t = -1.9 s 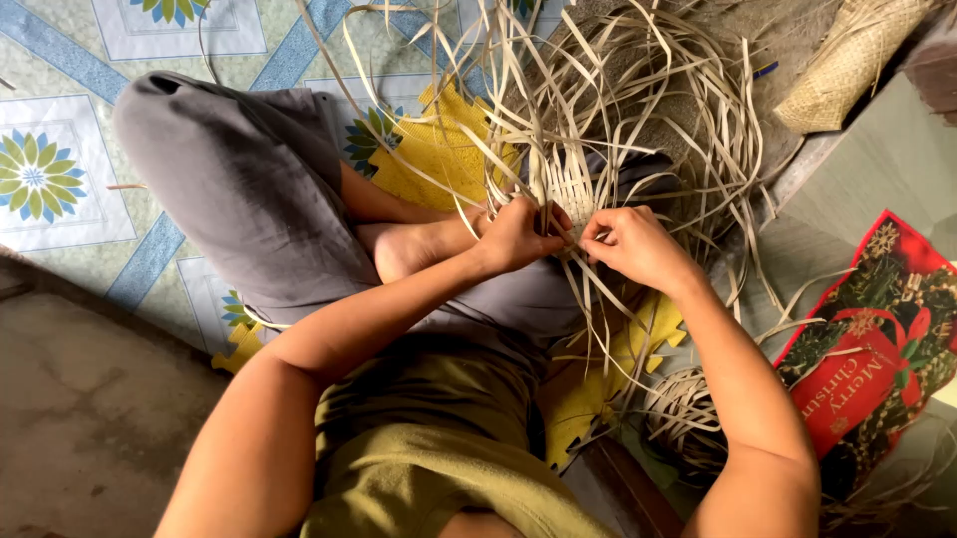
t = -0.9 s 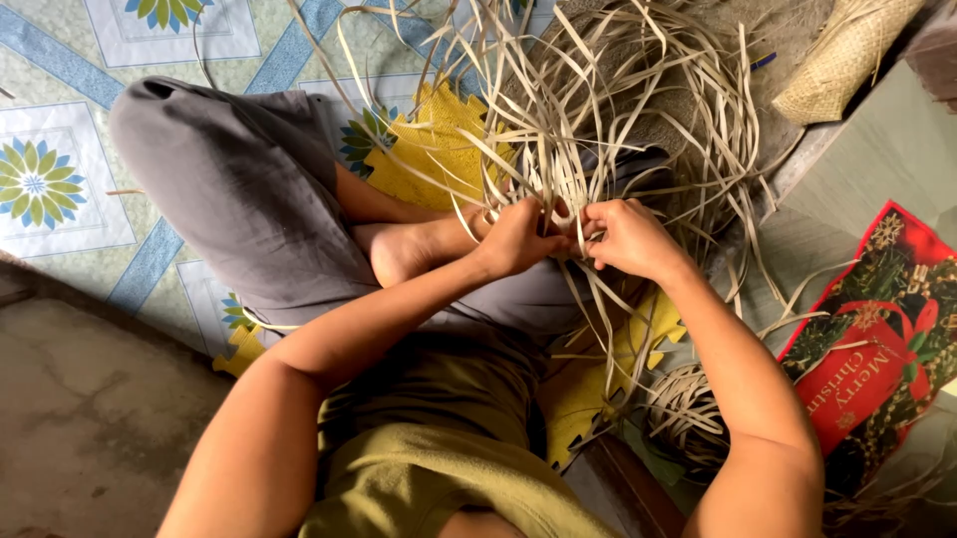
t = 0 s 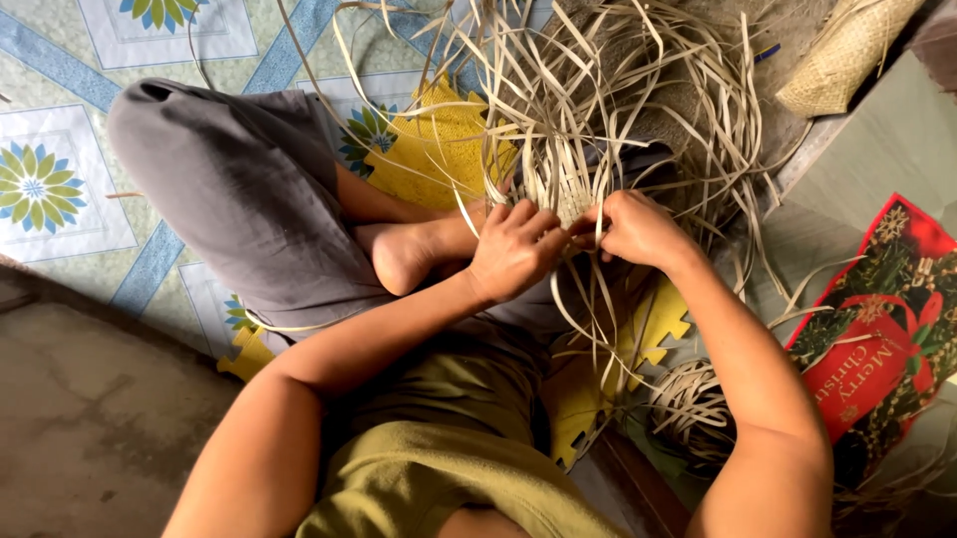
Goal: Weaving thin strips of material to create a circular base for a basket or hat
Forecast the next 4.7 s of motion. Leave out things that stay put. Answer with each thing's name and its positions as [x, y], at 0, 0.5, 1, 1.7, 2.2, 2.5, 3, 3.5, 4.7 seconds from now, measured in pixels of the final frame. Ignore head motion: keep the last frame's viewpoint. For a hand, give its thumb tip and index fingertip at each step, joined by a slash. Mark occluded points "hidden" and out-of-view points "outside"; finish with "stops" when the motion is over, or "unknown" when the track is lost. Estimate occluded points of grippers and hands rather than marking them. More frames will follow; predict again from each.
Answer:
left hand: [564, 237]/[554, 242] [565, 237]/[557, 234] [558, 241]/[563, 242] [579, 294]/[566, 299] [570, 272]/[562, 272] [555, 252]/[557, 242] [568, 249]/[561, 235] [587, 252]/[598, 231] outside
right hand: [579, 249]/[575, 238] [590, 259]/[581, 250] [575, 252]/[572, 246] [570, 249]/[569, 248] [574, 248]/[571, 247] [580, 249]/[576, 245] [575, 254]/[579, 251] [594, 233]/[593, 241] [562, 255]/[580, 243]

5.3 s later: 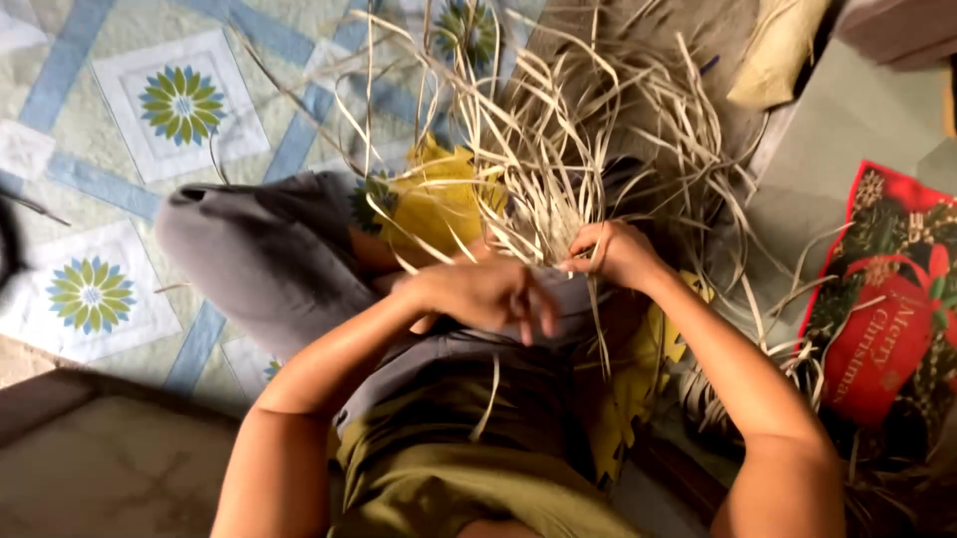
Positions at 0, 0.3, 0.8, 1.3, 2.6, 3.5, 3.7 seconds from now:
partly woven straw base with loose strips: [556, 233] [548, 214] [547, 216] [548, 217] [541, 216] [544, 205] [544, 206]
left hand: [515, 327]/[554, 325] [556, 264]/[554, 253] [552, 266]/[550, 263] [557, 265]/[547, 268] [552, 273]/[548, 268] [552, 264]/[546, 259] [553, 261]/[543, 259]
right hand: [561, 273]/[567, 258] [561, 274]/[560, 253] [570, 279]/[568, 278] [568, 317]/[578, 322] [851, 253]/[871, 216] [549, 268]/[553, 259] [551, 267]/[554, 256]

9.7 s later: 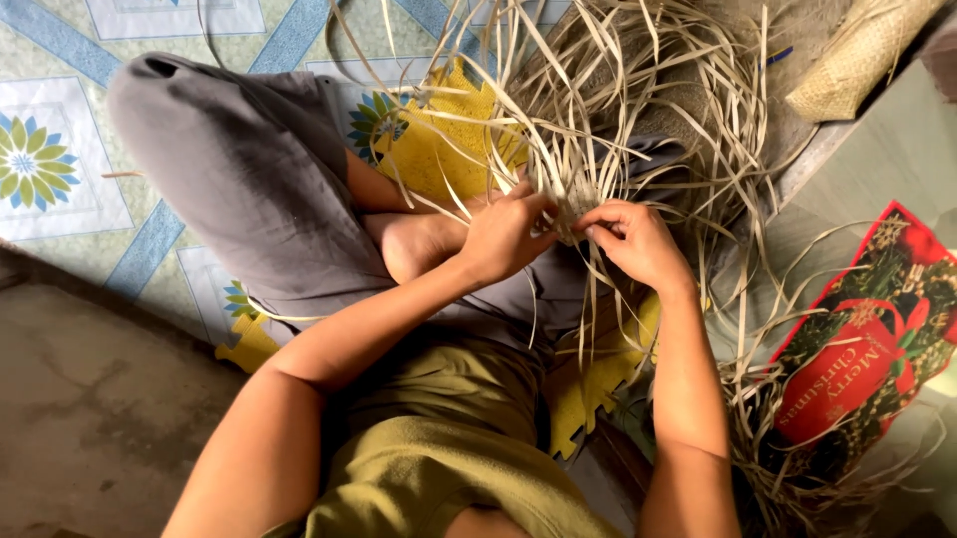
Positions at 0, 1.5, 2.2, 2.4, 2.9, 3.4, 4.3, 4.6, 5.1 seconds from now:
left hand: [556, 242]/[553, 221] [549, 240]/[541, 237] [549, 241]/[546, 234] stops
right hand: [584, 232]/[572, 226] [585, 228]/[573, 220] [567, 228]/[554, 215] [566, 223]/[549, 211] [565, 239]/[564, 228] [573, 216]/[564, 201] [567, 214]/[564, 206] [562, 239]/[562, 222] [567, 220]/[567, 214]

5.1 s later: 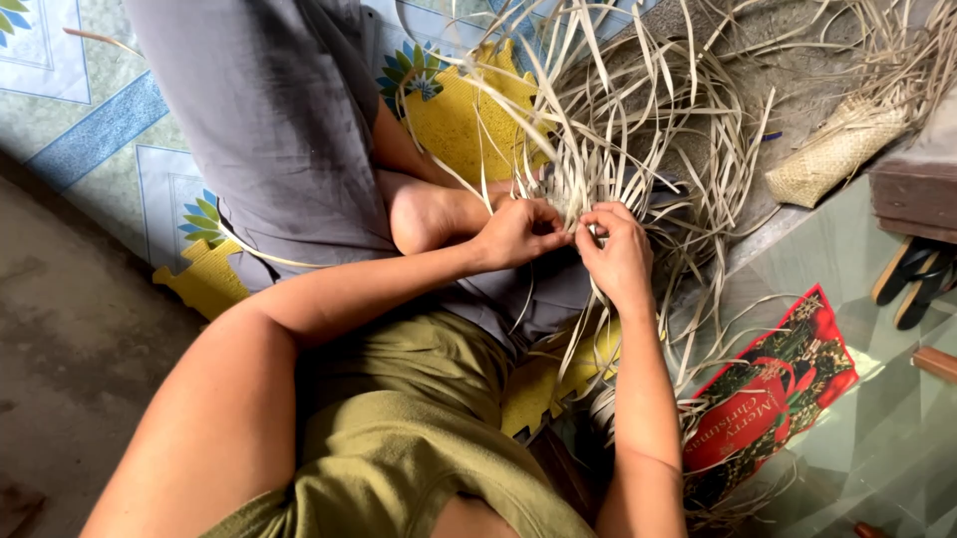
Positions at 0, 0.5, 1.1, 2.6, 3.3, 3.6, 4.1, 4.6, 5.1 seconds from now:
partly woven straw base with loose strips: [580, 200] [584, 205] [595, 213] [587, 205] [610, 210] [597, 212] [599, 202] [610, 208] [611, 203]
left hand: [570, 239]/[560, 238] [569, 232]/[558, 237] [574, 245]/[558, 245] [569, 247]/[554, 239] [572, 244]/[567, 239] [572, 247]/[556, 246] [577, 251]/[556, 241] [582, 250]/[576, 238] [600, 238]/[600, 235]
right hand: [581, 230]/[580, 225] [569, 247]/[585, 247] [567, 313]/[565, 312] [592, 255]/[583, 241] [766, 265]/[765, 256] [839, 252]/[906, 259] [602, 242]/[604, 237] [626, 249]/[620, 243] [615, 239]/[612, 236]

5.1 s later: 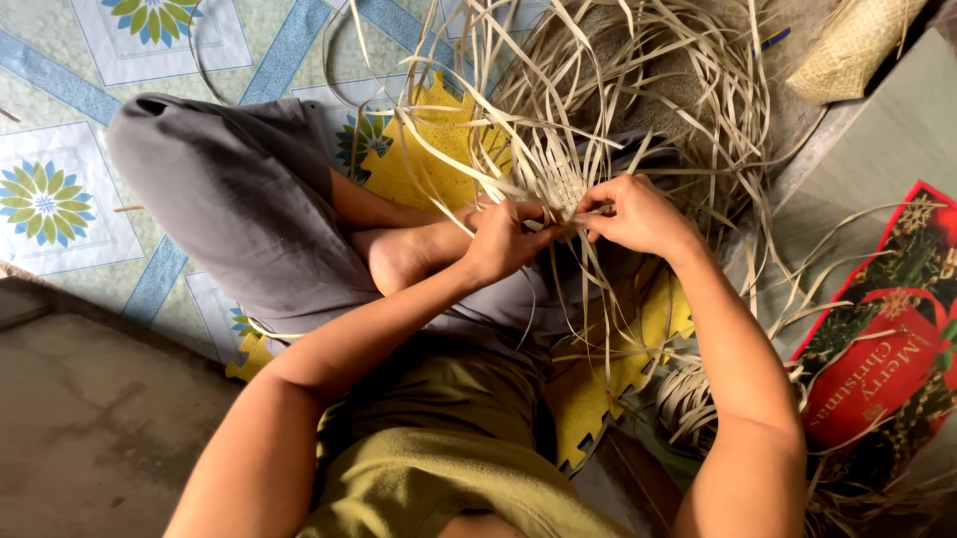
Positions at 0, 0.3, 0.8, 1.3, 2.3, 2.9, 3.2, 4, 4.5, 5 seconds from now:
left hand: [563, 228]/[564, 225] [569, 224]/[566, 225] [560, 223]/[553, 206] [577, 240]/[571, 245] [548, 251]/[543, 240] [548, 219]/[540, 230] [551, 227]/[543, 233] [552, 293]/[560, 271] [551, 252]/[539, 260] [537, 229]/[531, 217]
right hand: [579, 224]/[576, 222] [581, 224]/[577, 223] [565, 237]/[564, 227] [571, 225]/[565, 220] [565, 234]/[556, 229] [558, 236]/[557, 230] [564, 235]/[561, 229] [557, 232]/[550, 225] [560, 232]/[555, 229] [559, 228]/[557, 222]

